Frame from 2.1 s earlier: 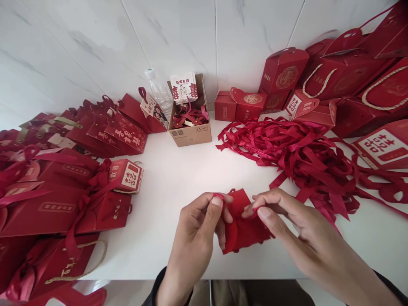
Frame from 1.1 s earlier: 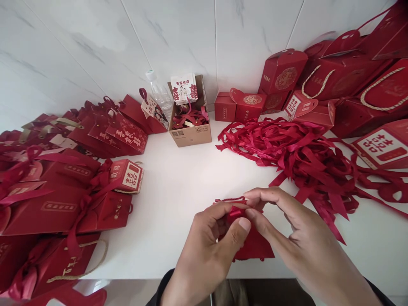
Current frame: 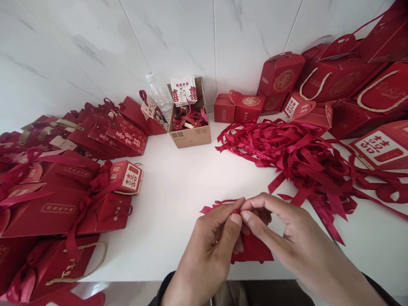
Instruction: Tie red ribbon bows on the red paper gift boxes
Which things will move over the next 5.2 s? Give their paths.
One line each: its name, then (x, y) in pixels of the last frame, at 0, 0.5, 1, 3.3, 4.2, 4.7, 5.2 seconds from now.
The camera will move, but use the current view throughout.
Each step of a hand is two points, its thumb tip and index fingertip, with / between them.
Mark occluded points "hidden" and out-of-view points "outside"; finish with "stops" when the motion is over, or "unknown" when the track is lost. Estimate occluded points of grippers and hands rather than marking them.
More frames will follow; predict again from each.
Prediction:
small red paper gift box: (250, 240) (247, 239) (244, 238) (241, 241) (246, 240) stops
red satin ribbon: (237, 212) (240, 212) (236, 215) (242, 229) (242, 229) (242, 230) (240, 233)
left hand: (242, 209)/(259, 208) (237, 209)/(247, 207) (242, 213)/(245, 208) unknown
right hand: (242, 210)/(240, 218) (245, 210)/(246, 222) (248, 220)/(242, 227) (247, 215)/(250, 224) (259, 214)/(263, 225) (256, 213)/(252, 214) (263, 213)/(259, 212)

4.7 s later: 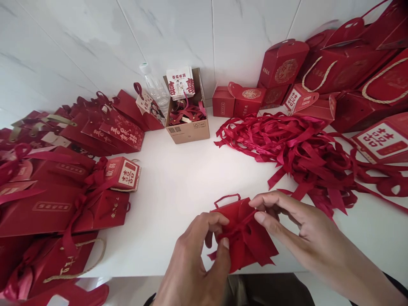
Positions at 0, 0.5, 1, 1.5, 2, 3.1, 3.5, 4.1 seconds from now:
small red paper gift box: (245, 236) (243, 236) (245, 236) (246, 236) (247, 236) (239, 225) (235, 221) (241, 224)
red satin ribbon: (241, 227) (239, 229) (240, 231) (240, 229) (240, 226) (238, 219) (234, 218) (239, 219)
left hand: (219, 238)/(228, 229) (213, 241)/(220, 230) (217, 243)/(222, 226) (221, 241)/(227, 222) (227, 242)/(233, 222) (213, 225)/(222, 229) (214, 229)/(221, 220) (217, 228)/(219, 237)
right hand: (255, 210)/(251, 210) (262, 210)/(258, 208) (265, 212)/(260, 210) (249, 202)/(247, 206) (242, 201)/(241, 203) (254, 189)/(252, 188) (245, 230)/(235, 233) (258, 200)/(258, 205)

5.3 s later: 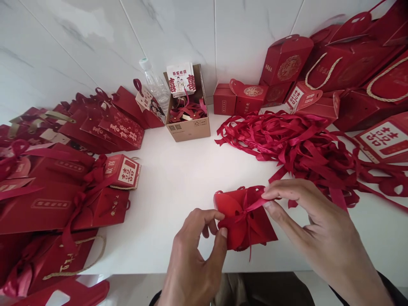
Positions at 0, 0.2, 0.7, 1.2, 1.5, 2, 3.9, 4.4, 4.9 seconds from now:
small red paper gift box: (245, 218) (246, 216) (246, 216) (247, 217) (248, 220) (249, 222) (257, 233) (252, 232) (247, 232)
red satin ribbon: (245, 214) (245, 211) (244, 209) (244, 207) (246, 209) (248, 211) (259, 228) (253, 228) (247, 228)
left hand: (219, 225)/(226, 226) (226, 227)/(228, 223) (231, 216)/(238, 216) (231, 205)/(238, 215) (236, 207)/(244, 216) (237, 199)/(240, 214) (238, 252)/(242, 246) unknown
right hand: (266, 199)/(262, 197) (266, 198)/(262, 196) (259, 200)/(260, 199) (249, 195)/(248, 193) (250, 189)/(249, 196) (247, 192)/(250, 200) unknown

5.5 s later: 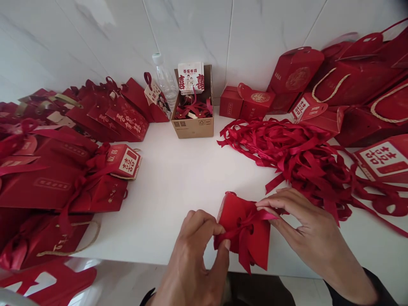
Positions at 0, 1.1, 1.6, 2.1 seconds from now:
left hand: (223, 241)/(227, 247) (236, 196)/(236, 203) (219, 198)/(218, 198) (224, 247)/(235, 254)
right hand: (262, 209)/(260, 207) (260, 274)/(266, 294) (266, 231)/(262, 218) (252, 207)/(252, 214)

